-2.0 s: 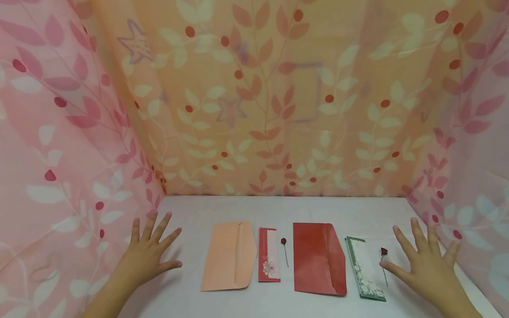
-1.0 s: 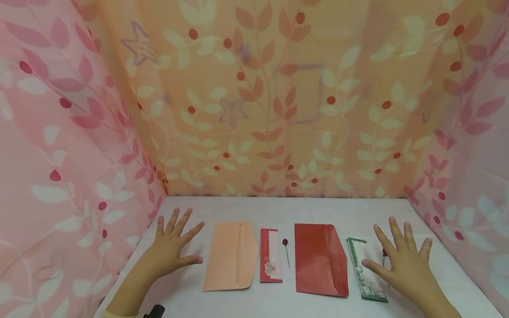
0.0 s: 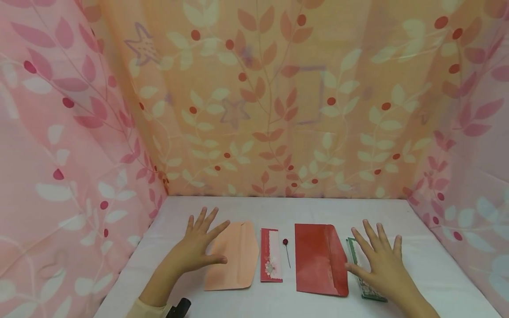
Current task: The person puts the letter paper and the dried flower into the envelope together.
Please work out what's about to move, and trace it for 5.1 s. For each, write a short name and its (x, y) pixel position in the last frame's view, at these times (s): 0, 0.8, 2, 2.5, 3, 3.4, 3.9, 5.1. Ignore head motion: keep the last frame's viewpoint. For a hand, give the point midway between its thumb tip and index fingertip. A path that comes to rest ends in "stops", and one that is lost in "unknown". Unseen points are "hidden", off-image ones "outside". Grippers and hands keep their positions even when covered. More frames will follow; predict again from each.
left hand: (226, 243) (235, 249) (237, 254) (238, 255) (238, 257) (240, 260) (240, 260) (233, 269)
right hand: (348, 249) (324, 248) (280, 251) (264, 252) (255, 253) (251, 257) (247, 263) (247, 267)

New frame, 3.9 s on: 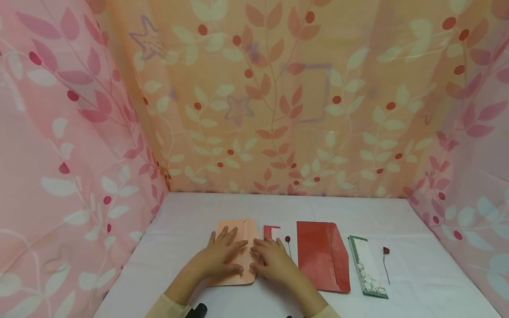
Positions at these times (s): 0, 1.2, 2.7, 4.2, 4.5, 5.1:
red-bordered folded letter paper: (271, 232) (271, 232) (271, 232) (271, 232) (271, 232) (280, 250)
left hand: (243, 257) (236, 265) (232, 262) stops
right hand: (250, 259) (250, 264) (249, 254) (274, 253) (277, 255) (275, 264)

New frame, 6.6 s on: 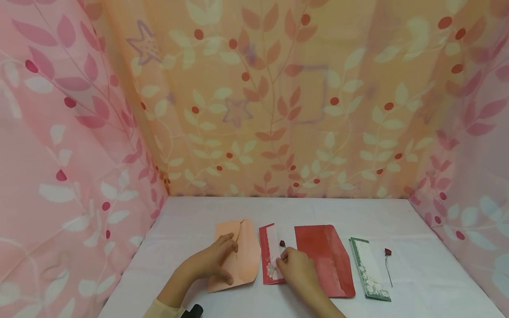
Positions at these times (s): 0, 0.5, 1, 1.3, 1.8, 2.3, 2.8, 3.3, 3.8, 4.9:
red-bordered folded letter paper: (271, 254) (272, 253) (277, 251) (275, 251) (268, 255) (261, 253) (256, 248) (249, 249) stops
right hand: (277, 263) (279, 257) (281, 252) (278, 253) (273, 255) (268, 252) (264, 250) (258, 252) (255, 248) (252, 245)

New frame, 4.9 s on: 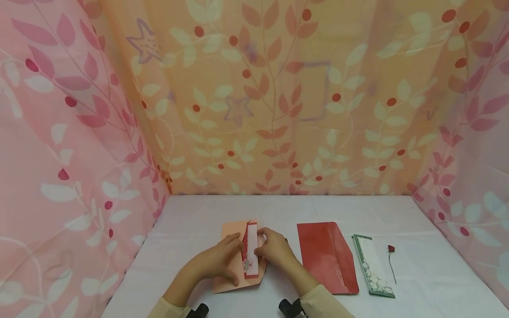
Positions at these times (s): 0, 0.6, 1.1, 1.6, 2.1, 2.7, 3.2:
right hand: (255, 243) (251, 247) (248, 246) (246, 243) (243, 245) stops

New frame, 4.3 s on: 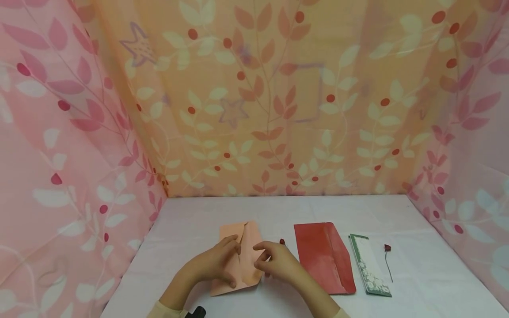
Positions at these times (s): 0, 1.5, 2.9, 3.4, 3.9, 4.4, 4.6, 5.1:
right hand: (252, 258) (275, 248) (286, 251) (286, 252) (287, 252) (286, 247) (285, 246) (275, 249)

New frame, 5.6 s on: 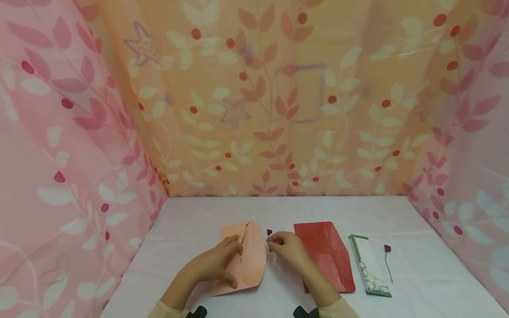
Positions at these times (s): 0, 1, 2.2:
dried red rose: (269, 242) (252, 245) (242, 246)
right hand: (267, 246) (249, 249) (240, 252)

